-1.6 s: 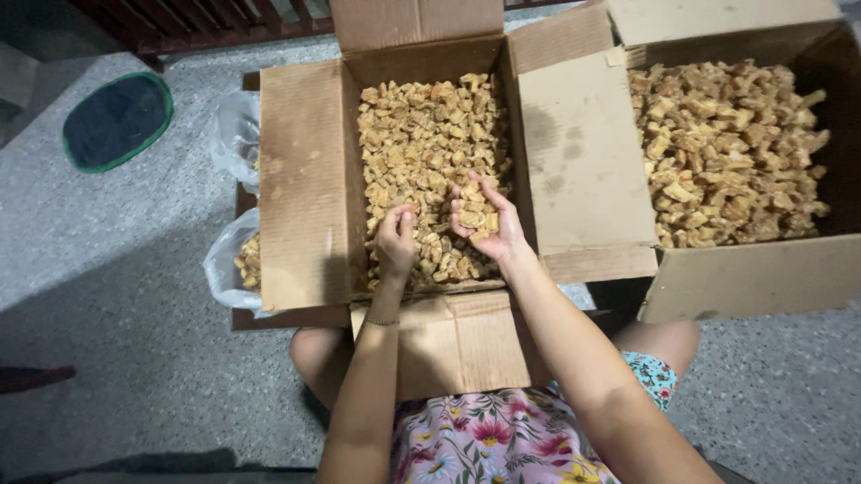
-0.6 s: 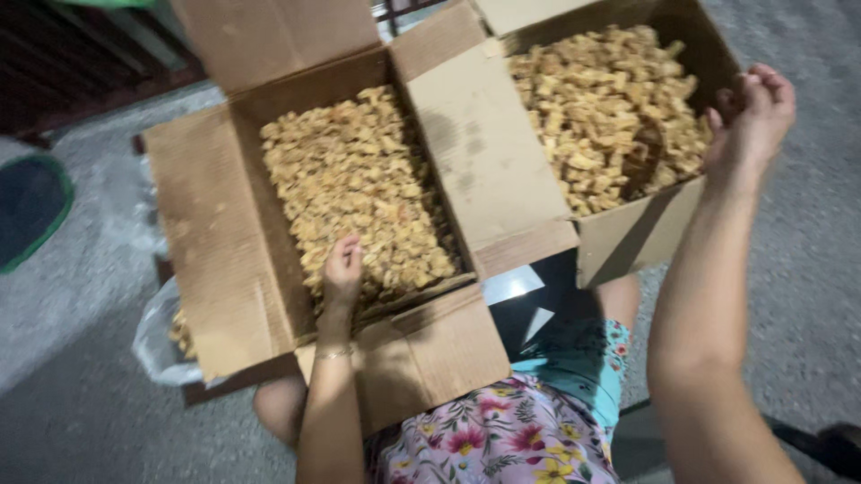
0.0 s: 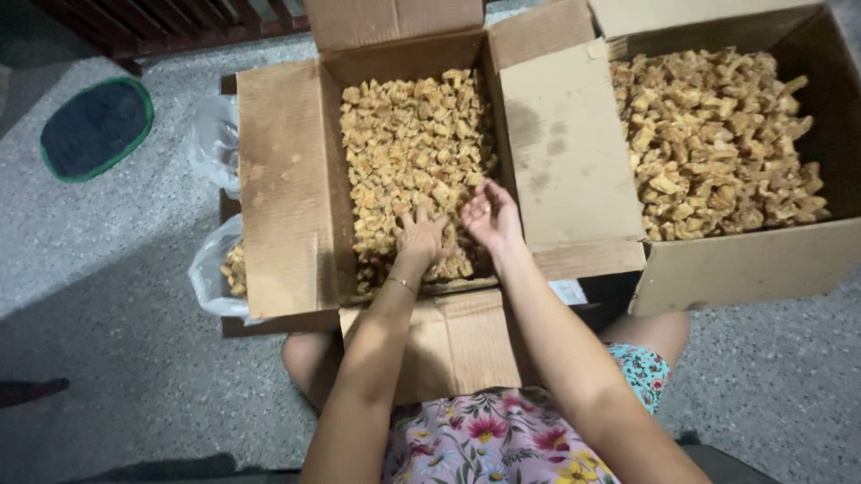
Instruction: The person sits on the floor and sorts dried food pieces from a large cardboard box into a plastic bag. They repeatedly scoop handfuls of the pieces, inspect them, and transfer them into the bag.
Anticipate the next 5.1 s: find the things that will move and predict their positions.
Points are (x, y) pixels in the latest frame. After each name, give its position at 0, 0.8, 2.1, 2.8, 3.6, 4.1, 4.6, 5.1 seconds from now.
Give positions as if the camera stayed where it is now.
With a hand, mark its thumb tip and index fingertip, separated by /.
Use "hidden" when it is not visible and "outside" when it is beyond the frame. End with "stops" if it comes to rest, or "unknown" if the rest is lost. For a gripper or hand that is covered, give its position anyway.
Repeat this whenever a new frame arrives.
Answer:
handful of dried food pieces: hidden (438, 211) (424, 209) (441, 219) (449, 217) (455, 214) (455, 217) (448, 217)
left hand: (458, 255)/(445, 218) (443, 220)/(444, 180) (415, 204)/(411, 187) (433, 203)/(429, 193) (427, 194)/(432, 188) (431, 195)/(432, 179) (412, 201)/(423, 208) (429, 182)/(444, 186)
right hand: (490, 182)/(484, 186) (479, 177)/(455, 185) (449, 199)/(441, 194) (448, 200)/(439, 193) (459, 190)/(439, 184) (475, 177)/(439, 181) (464, 181)/(434, 188) (470, 177)/(448, 199)

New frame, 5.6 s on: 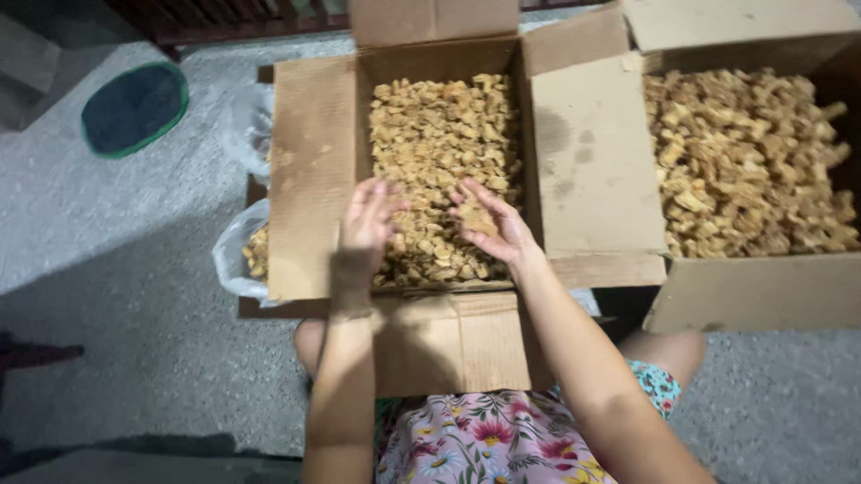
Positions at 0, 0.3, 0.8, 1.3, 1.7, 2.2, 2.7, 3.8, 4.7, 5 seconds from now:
handful of dried food pieces: (475, 218) (488, 213) (479, 218) (529, 189) (817, 138) hidden hidden hidden hidden hidden
handful of dried food pieces: hidden hidden hidden hidden hidden hidden (479, 201) (496, 206) (502, 203) (503, 203)
left hand: (375, 187)/(381, 179) (217, 247)/(217, 239) (225, 266)/(212, 266) (334, 201)/(330, 190) (478, 223)/(466, 179) (472, 244)/(462, 218) (482, 211)/(485, 189) (454, 187)/(453, 159) (455, 278)/(460, 261) (458, 277)/(466, 264)
right hand: (487, 192)/(468, 183) (505, 185)/(481, 193) (500, 189)/(477, 200) (557, 165)/(541, 160) (805, 130)/(827, 116) (525, 169)/(524, 162) (516, 180)/(492, 182) (522, 176)/(487, 165) (526, 181)/(507, 174) (526, 178)/(502, 175)

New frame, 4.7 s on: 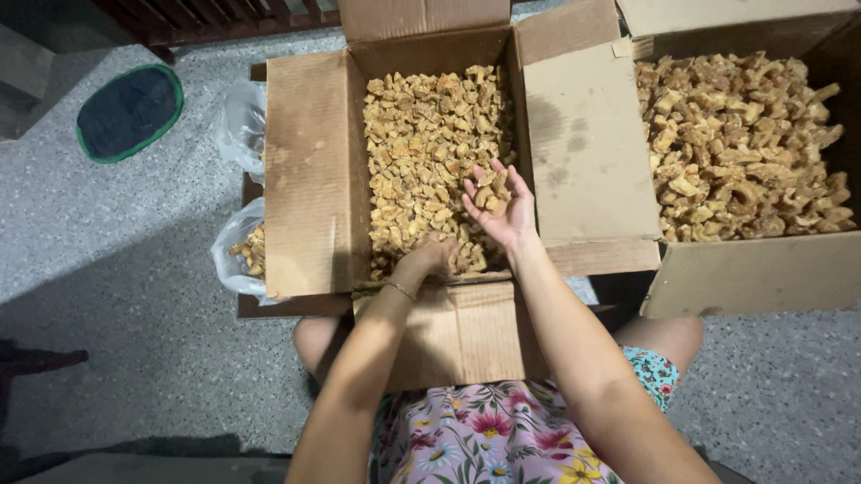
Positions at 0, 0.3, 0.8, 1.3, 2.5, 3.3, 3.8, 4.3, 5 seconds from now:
handful of dried food pieces: (491, 192) (492, 192) (491, 193) (486, 187) (486, 191) (488, 190) (640, 135) hidden hidden
left hand: (448, 270)/(453, 253) (451, 269)/(459, 255) (441, 260)/(441, 268) (452, 202)/(456, 210) (456, 156)/(463, 145) (444, 185)/(440, 170) (452, 199)/(448, 188) (457, 200)/(452, 189) (479, 169)/(470, 131)
right hand: (515, 170)/(496, 163) (515, 167)/(491, 164) (516, 166)/(487, 162) (516, 168)/(480, 159) (514, 164)/(479, 158) (518, 163)/(487, 162) (695, 111)/(651, 105) outside (505, 190)/(499, 190)

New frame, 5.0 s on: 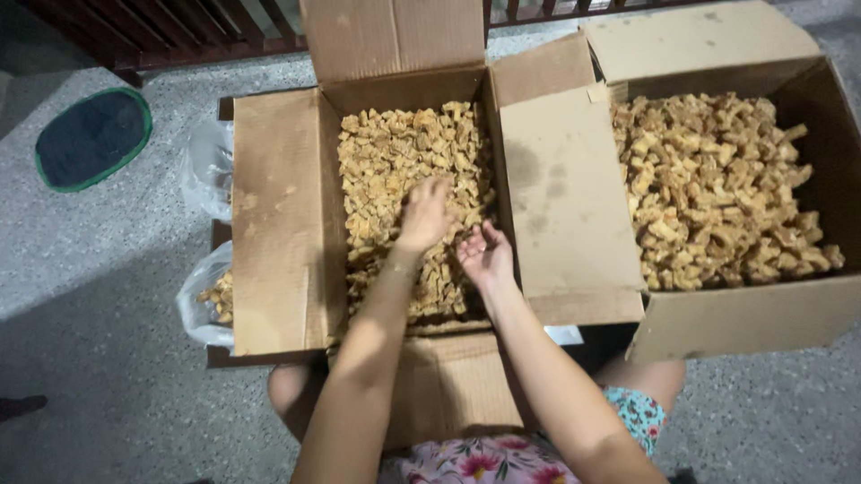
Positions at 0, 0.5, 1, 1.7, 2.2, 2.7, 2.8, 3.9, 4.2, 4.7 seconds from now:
handful of dried food pieces: hidden hidden hidden (408, 272) (432, 244) (429, 254) (430, 255) (449, 247) (449, 250) (441, 252)
left hand: (461, 212)/(450, 174) (466, 220)/(466, 190) (432, 259)/(433, 229) (402, 268)/(411, 236) (399, 244)/(410, 236) (410, 248)/(420, 246) (409, 246)/(422, 245) (383, 257)/(381, 234) (395, 256)/(396, 227) (415, 252)/(426, 232)
right hand: (488, 229)/(482, 230) (492, 223)/(486, 224) (488, 221)/(484, 225) (439, 235)/(427, 232) (442, 230)/(435, 234) (428, 242)/(424, 246) (431, 241)/(424, 244) (487, 210)/(447, 208) (482, 211)/(444, 211) (467, 214)/(440, 223)

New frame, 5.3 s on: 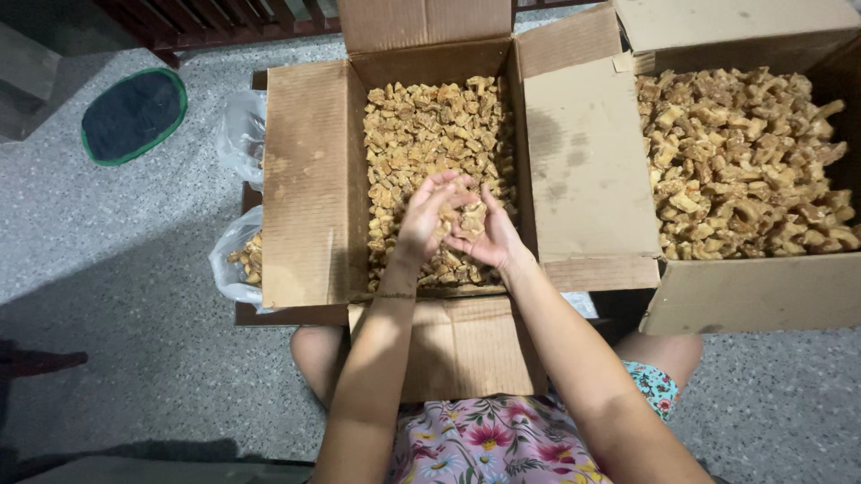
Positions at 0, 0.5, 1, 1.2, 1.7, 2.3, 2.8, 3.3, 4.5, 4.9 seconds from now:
handful of dried food pieces: (467, 221) (479, 215) (473, 215) (472, 215) (480, 212) (482, 213) (475, 224) (472, 219) (479, 214) (579, 163)
small dried food piece: hidden hidden hidden (451, 217) (210, 241) hidden hidden hidden hidden hidden
left hand: (446, 184)/(456, 173) (468, 206)/(471, 194) (454, 206)/(458, 203) (448, 206)/(453, 204) (204, 254)/(202, 254) (179, 254)/(184, 254) (465, 205)/(468, 196) (445, 187)/(460, 178) (440, 177)/(450, 165) (446, 200)/(446, 196)
right hand: (487, 182)/(451, 194) (494, 180)/(458, 180) (492, 183)/(460, 184) (492, 184)/(461, 186) (498, 182)/(472, 187) (501, 185)/(472, 189) (490, 189)/(461, 190) (496, 187)/(461, 193) (503, 184)/(473, 187) (619, 140)/(585, 137)

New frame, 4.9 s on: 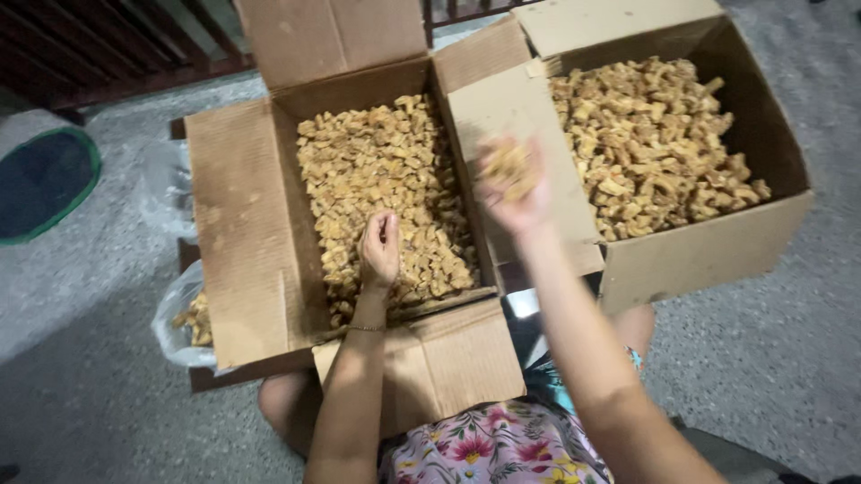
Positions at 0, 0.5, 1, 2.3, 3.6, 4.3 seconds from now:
handful of dried food pieces: (507, 168) (707, 103) hidden hidden hidden hidden
left hand: (390, 221)/(390, 217) (394, 221)/(392, 215) (354, 221)/(343, 211) (377, 230)/(374, 209) (368, 228)/(377, 212) (355, 223)/(375, 212)
right hand: (539, 141)/(507, 143) (742, 77)/(708, 82) (446, 173)/(434, 174) (436, 193)/(430, 195) (426, 197)/(400, 208) (428, 193)/(411, 194)

